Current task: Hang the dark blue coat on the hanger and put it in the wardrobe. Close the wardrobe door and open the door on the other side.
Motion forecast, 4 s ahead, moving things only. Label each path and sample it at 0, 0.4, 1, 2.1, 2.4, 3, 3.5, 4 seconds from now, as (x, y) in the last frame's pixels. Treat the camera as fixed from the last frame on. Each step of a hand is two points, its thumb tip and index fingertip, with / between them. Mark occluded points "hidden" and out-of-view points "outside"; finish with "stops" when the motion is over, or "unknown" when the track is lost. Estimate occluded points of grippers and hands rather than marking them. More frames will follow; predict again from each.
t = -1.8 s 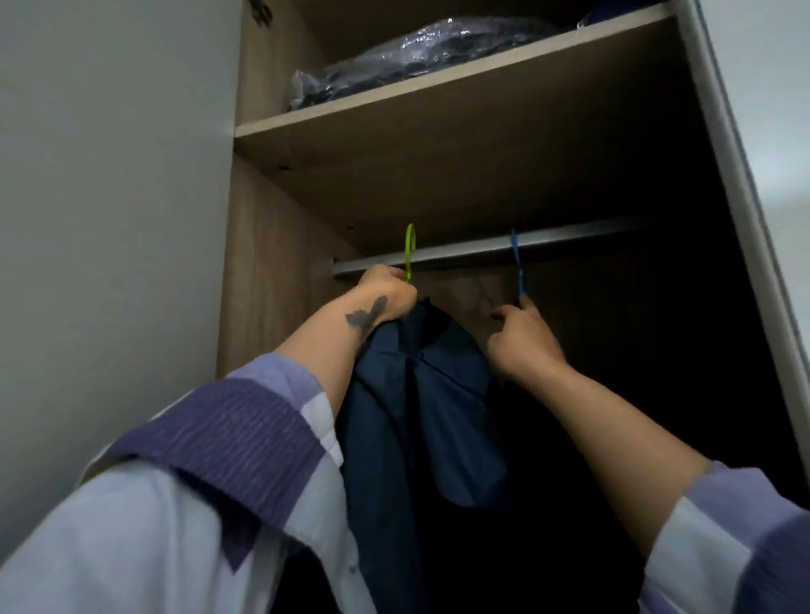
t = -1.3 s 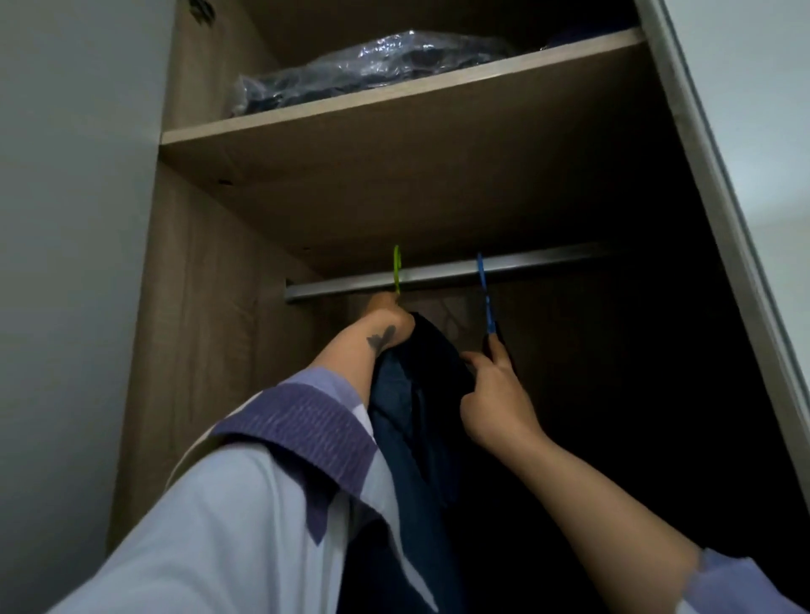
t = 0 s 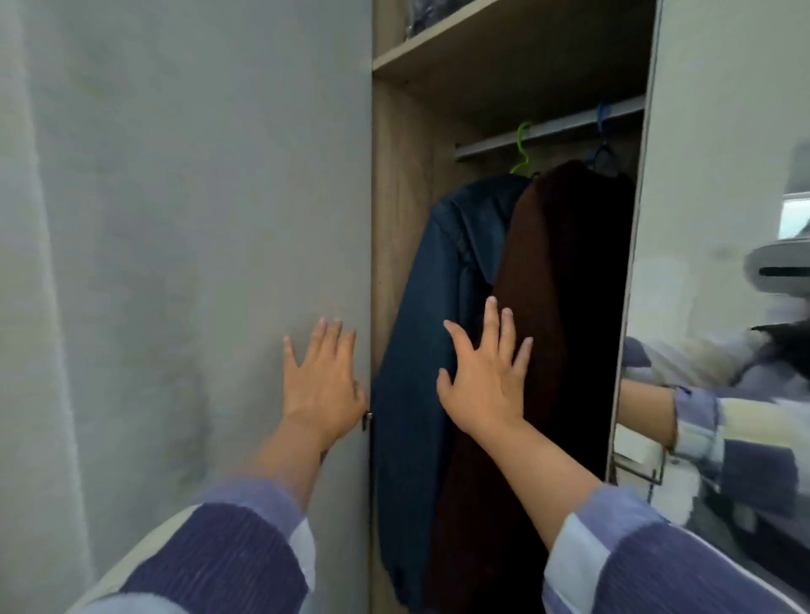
white wardrobe door: (215, 304) (215, 304) (209, 368) (460, 364) (468, 363) (441, 392) stops
left hand: (360, 373)/(349, 317) (121, 429)/(39, 354) (159, 472)/(151, 388) (605, 547)/(534, 399) (612, 535)/(542, 391) outside/(632, 479) unknown
right hand: (442, 366)/(449, 314) (151, 348)/(199, 286) (95, 381)/(168, 267) (580, 451)/(652, 342) (589, 445)/(645, 340) outside unknown

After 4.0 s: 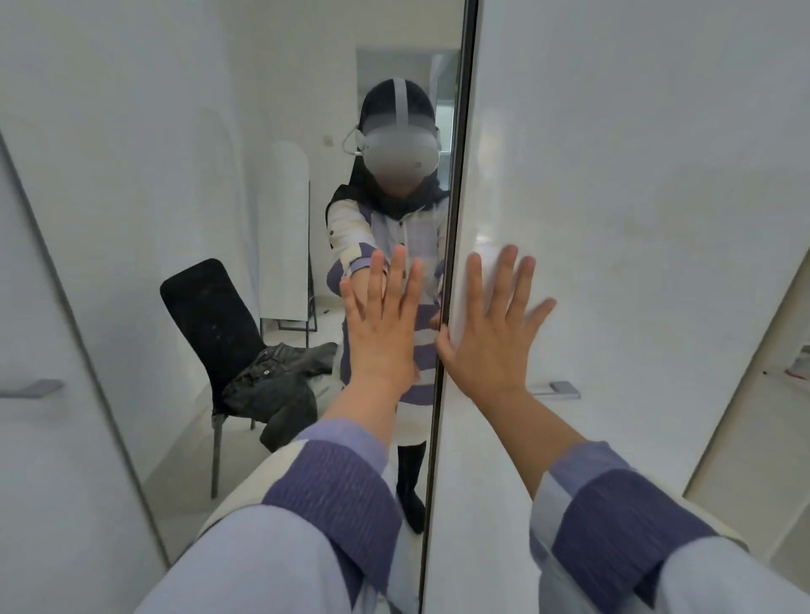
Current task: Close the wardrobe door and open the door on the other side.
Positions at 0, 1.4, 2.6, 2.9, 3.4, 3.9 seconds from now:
white wardrobe door: (614, 266) outside outside outside outside outside
left hand: (415, 363)/(405, 257) (733, 567)/(649, 417) outside outside (602, 509)/(596, 406) outside
right hand: (445, 323)/(484, 254) (685, 419)/(732, 312) outside outside (701, 515)/(690, 434) outside

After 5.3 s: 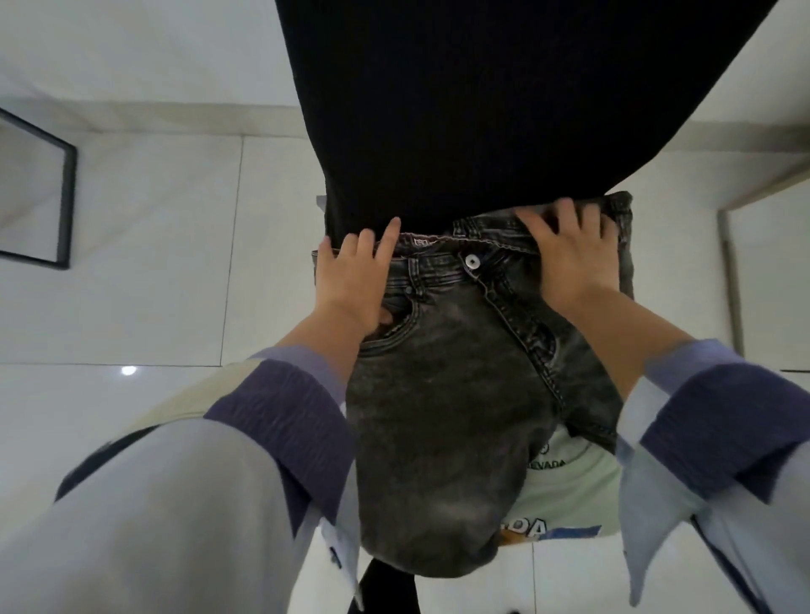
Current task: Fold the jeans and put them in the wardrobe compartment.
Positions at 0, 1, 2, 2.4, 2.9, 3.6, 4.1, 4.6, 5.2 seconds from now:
dark grey jeans: (462, 373) outside hidden hidden hidden hidden hidden hidden hidden

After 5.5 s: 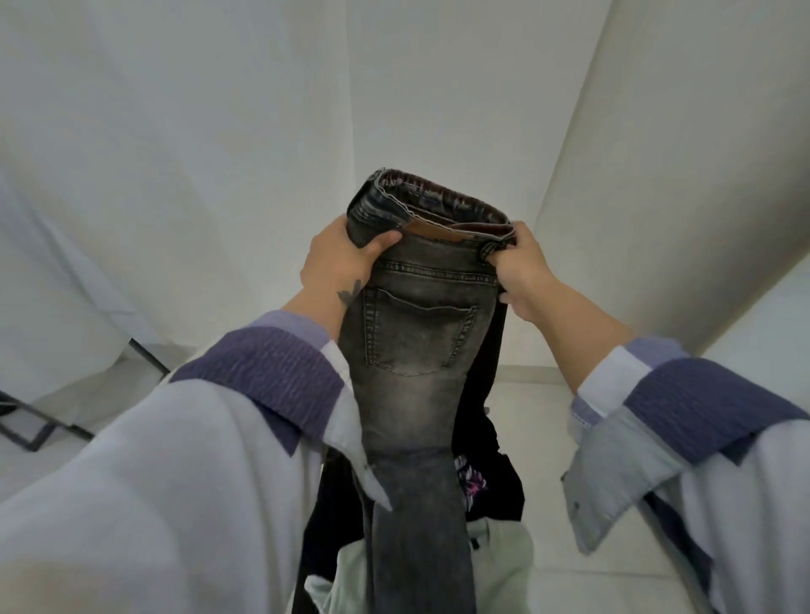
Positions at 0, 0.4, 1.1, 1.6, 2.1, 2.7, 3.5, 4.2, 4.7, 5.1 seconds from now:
dark grey jeans: (418, 380) (420, 527) (417, 598) (405, 551) (407, 552) (410, 566) (458, 458) (450, 570) (443, 513) (413, 499)
left hand: (400, 229)/(377, 224) (392, 405)/(370, 384) (377, 506)/(400, 517) (396, 520)/(393, 491) (363, 472)/(374, 437) (387, 485)/(385, 471) (426, 329)/(432, 300) outside/(434, 595) (421, 469)/(416, 448) (411, 488)/(391, 451)
right hand: (490, 250)/(483, 226) (490, 410)/(481, 395) (471, 551)/(470, 528) (453, 605)/(431, 558) (410, 466)/(407, 435) (418, 478)/(415, 468) (530, 317)/(495, 317) (525, 593)/(482, 576) (473, 459)/(463, 435) (428, 481)/(435, 452)

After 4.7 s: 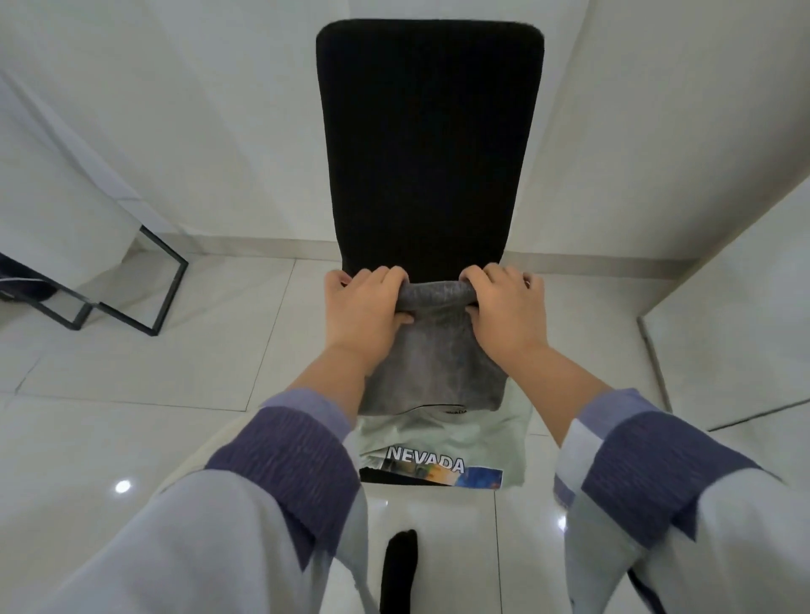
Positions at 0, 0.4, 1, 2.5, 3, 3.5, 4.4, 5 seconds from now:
dark grey jeans: (437, 348) (415, 350) (415, 363) (747, 203) hidden hidden outside outside
left hand: (413, 303)/(408, 282) (412, 345)/(392, 312) (384, 369)/(349, 371) (645, 192)/(584, 191) unknown
right hand: (472, 299)/(462, 275) (430, 340)/(439, 315) (457, 373)/(476, 356) outside unknown

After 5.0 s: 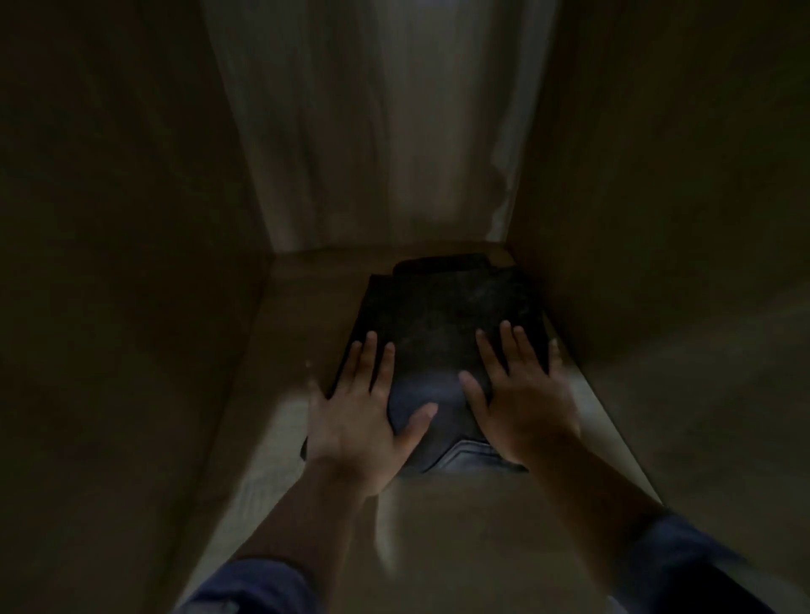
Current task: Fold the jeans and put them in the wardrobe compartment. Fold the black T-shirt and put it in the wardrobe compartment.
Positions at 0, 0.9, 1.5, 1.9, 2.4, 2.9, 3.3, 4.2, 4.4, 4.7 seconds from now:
dark grey jeans: (437, 361) (446, 302) (466, 307) (466, 307) hidden hidden hidden hidden hidden hidden
left hand: (433, 397)/(389, 331) (411, 376)/(388, 334) unknown
right hand: (462, 363)/(480, 332) (490, 359)/(496, 323) unknown

